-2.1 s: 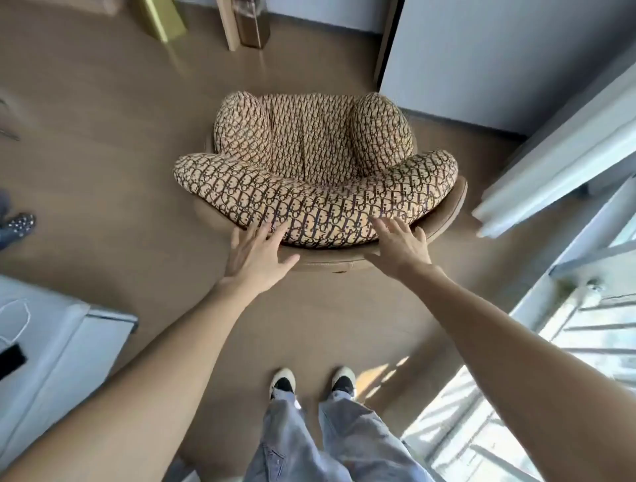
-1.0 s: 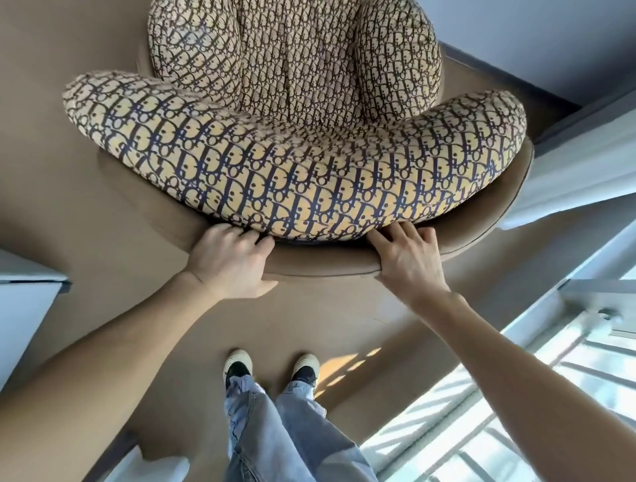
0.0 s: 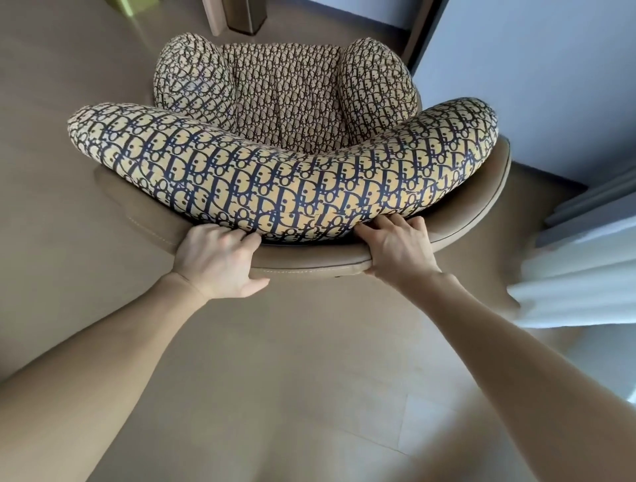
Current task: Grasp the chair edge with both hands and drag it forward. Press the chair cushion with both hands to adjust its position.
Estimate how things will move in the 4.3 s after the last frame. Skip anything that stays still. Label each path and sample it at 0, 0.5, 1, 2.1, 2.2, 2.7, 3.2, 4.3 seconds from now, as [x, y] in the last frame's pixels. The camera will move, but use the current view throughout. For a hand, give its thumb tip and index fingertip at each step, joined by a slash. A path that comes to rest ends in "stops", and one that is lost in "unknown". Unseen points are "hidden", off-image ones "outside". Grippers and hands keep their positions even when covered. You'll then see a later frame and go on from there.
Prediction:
patterned brown armchair: [296, 154] [293, 93] [292, 46] [297, 37] [299, 40] [303, 51] [306, 54] [311, 82]
left hand: [251, 287]/[236, 256] [253, 182]/[234, 155] [252, 91]/[240, 69] [256, 58]/[241, 40] [255, 61]/[242, 41] [252, 62]/[242, 43] [211, 25]/[230, 10] outside
right hand: [362, 265]/[360, 234] [343, 173]/[345, 148] [323, 99]/[326, 75] [320, 66]/[325, 41] [322, 66]/[326, 41] [336, 60]/[331, 45] [268, 29]/[261, 21] outside

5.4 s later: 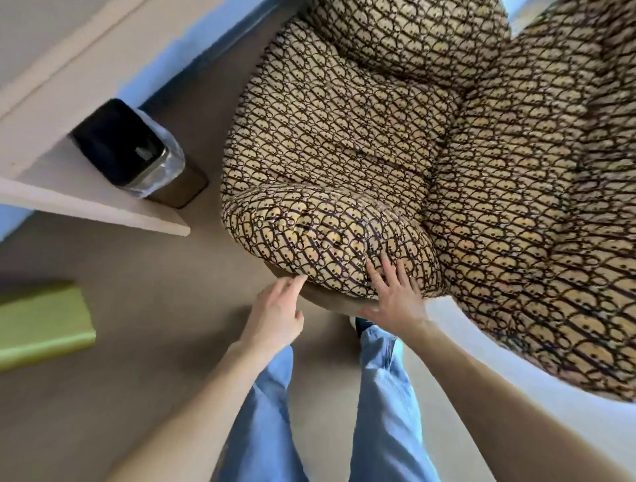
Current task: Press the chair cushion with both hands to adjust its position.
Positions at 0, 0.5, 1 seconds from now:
left hand: [297, 310]/[304, 274] [311, 251]/[321, 215] [299, 227]/[302, 192]
right hand: [359, 306]/[371, 257] [344, 269]/[366, 237] [335, 245]/[354, 229]

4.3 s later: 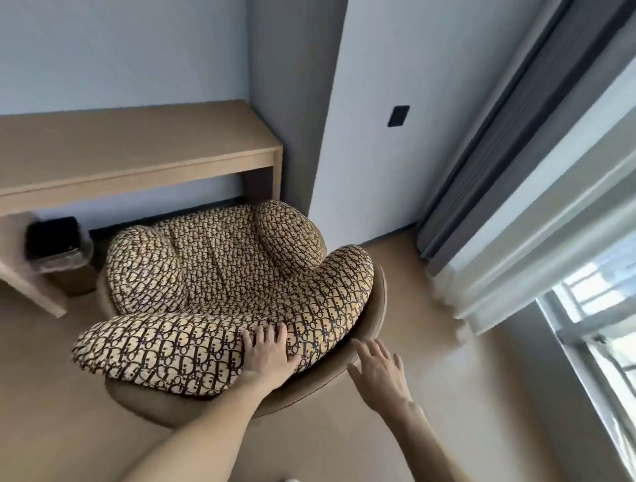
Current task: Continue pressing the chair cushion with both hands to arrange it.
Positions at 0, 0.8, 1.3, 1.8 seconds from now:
patterned brown armchair: [238, 303] [248, 306] [250, 307] [229, 280]
left hand: [300, 350]/[280, 319] [322, 365]/[287, 339] [333, 342]/[301, 321] [289, 302]/[266, 280]
right hand: [349, 361]/[355, 335] [341, 334]/[336, 306] [353, 302]/[341, 281] [315, 271]/[305, 253]

